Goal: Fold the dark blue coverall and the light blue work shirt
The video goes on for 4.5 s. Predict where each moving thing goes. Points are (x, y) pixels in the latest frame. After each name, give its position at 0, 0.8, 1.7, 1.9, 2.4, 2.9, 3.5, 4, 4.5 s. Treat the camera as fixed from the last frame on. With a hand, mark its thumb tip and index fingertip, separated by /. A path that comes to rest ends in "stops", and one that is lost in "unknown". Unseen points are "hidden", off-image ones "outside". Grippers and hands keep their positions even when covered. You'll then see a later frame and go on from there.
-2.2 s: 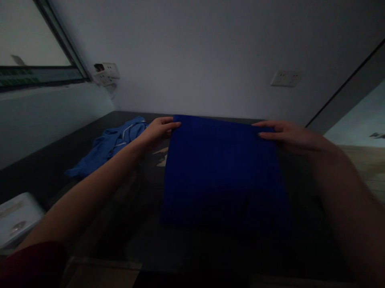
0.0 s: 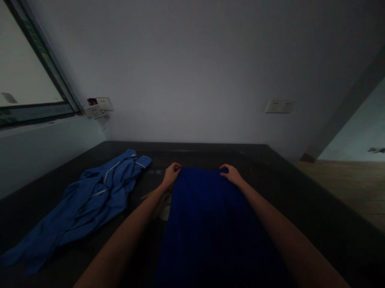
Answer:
dark blue coverall: (211, 222) (202, 220) (203, 222) (203, 222) (204, 224) (203, 221) (204, 227) stops
left hand: (180, 170)/(181, 167) (161, 247)/(166, 222) outside/(170, 253) outside/(169, 252) outside/(170, 259) outside/(168, 266) outside outside/(142, 287) outside/(138, 278)
right hand: (222, 174)/(219, 169) (179, 167)/(180, 168) (181, 162)/(182, 162) (178, 166)/(182, 170) (176, 167)/(180, 167) (176, 171)/(180, 169) (176, 172)/(180, 170) stops

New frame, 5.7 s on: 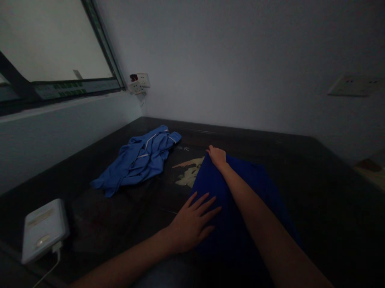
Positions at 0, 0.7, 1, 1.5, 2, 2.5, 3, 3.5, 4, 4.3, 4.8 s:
dark blue coverall: (232, 204) (235, 202) (235, 202) (235, 202) (235, 208) (236, 208) (238, 209) (237, 210) (236, 216) stops
left hand: (211, 230)/(222, 210) (212, 227)/(222, 210) (213, 229)/(226, 214) (212, 229)/(222, 213) (183, 238)/(177, 223) (185, 239)/(178, 228) (185, 233)/(169, 233) (186, 231)/(175, 236) (184, 242)/(172, 250) (181, 252)/(177, 252) (184, 241)/(175, 250)
right hand: (207, 151)/(210, 151) (221, 152)/(219, 149) (245, 242)/(238, 215) (278, 272)/(265, 234) outside outside outside outside outside outside outside

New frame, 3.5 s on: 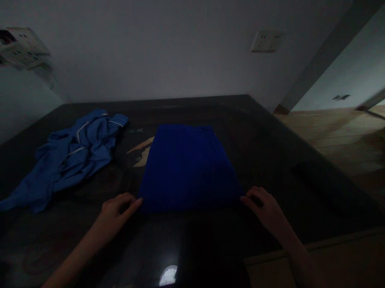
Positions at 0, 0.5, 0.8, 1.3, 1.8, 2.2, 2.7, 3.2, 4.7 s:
left hand: (142, 200)/(136, 209) (145, 209)/(138, 220) (140, 217)/(141, 219) (145, 209)/(140, 220) (135, 200)/(135, 185) (175, 187)/(184, 172) (174, 185)/(182, 170) (179, 196)/(189, 180) (131, 216)/(138, 193)
right hand: (240, 196)/(245, 202) (243, 200)/(250, 208) (242, 198)/(245, 201) (239, 198)/(247, 205) (247, 187)/(249, 189) (203, 176)/(202, 161) (205, 175)/(202, 159) (191, 137)/(193, 128) (156, 130)/(160, 130)

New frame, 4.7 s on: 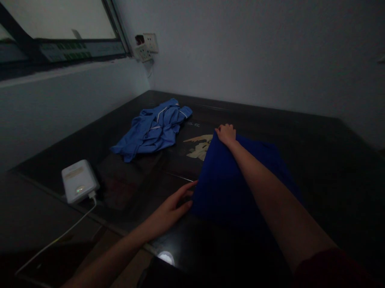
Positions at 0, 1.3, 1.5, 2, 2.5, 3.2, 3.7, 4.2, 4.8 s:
dark blue coverall: (238, 180) (238, 178) (239, 178) (239, 179) (246, 184) stops
left hand: (194, 201)/(199, 182) (194, 212)/(197, 188) (193, 209)/(192, 190) (192, 204)/(194, 193) (226, 206)/(236, 192) (221, 208)/(235, 192) stops
right hand: (216, 129)/(218, 130) (214, 127)/(215, 128) (215, 128)/(216, 129) (213, 130)/(215, 131) (214, 129)/(213, 128) (216, 137)/(216, 128) (255, 157)/(254, 147) (257, 156)/(258, 145) (275, 212)/(268, 188)

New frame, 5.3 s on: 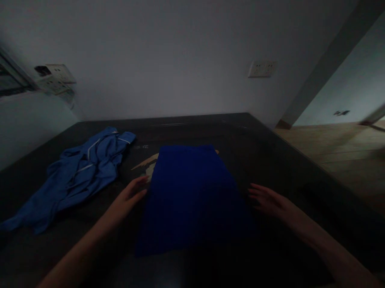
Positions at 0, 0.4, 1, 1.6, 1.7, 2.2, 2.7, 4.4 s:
dark blue coverall: (192, 194) (192, 194) (192, 194) (228, 173) (237, 167) (269, 153) (281, 154) (290, 148)
left hand: (149, 188)/(149, 178) (150, 175)/(155, 172) (160, 174)/(160, 168) (196, 160)/(193, 156) (204, 156)/(200, 153) (236, 143)/(235, 140) (245, 146)/(245, 138) (282, 176)/(283, 169)
right hand: (259, 197)/(250, 185) (246, 194)/(238, 185) (233, 214)/(222, 189) (263, 175)/(251, 162) (269, 168)/(257, 158) (295, 158)/(288, 153) (308, 161)/(306, 156) (263, 138)/(261, 134)

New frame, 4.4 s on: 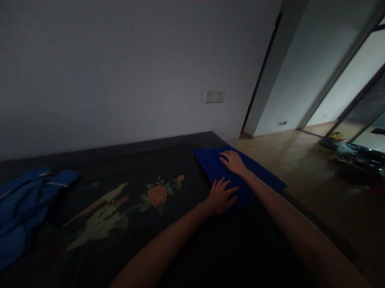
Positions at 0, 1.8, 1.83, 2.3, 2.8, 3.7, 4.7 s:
light blue work shirt: (25, 208) (25, 208) (25, 208) (25, 208) (25, 208) outside (94, 250)
left hand: (238, 199)/(239, 190) (231, 198)/(236, 189) (230, 197)/(235, 189) (184, 220)/(195, 217) outside outside (72, 271)/(84, 252)
right hand: (221, 159)/(220, 155) (230, 171)/(226, 167) (231, 173)/(226, 169) (220, 206)/(213, 201) (138, 237)/(128, 246) (22, 222)/(27, 199) (138, 231)/(133, 227)

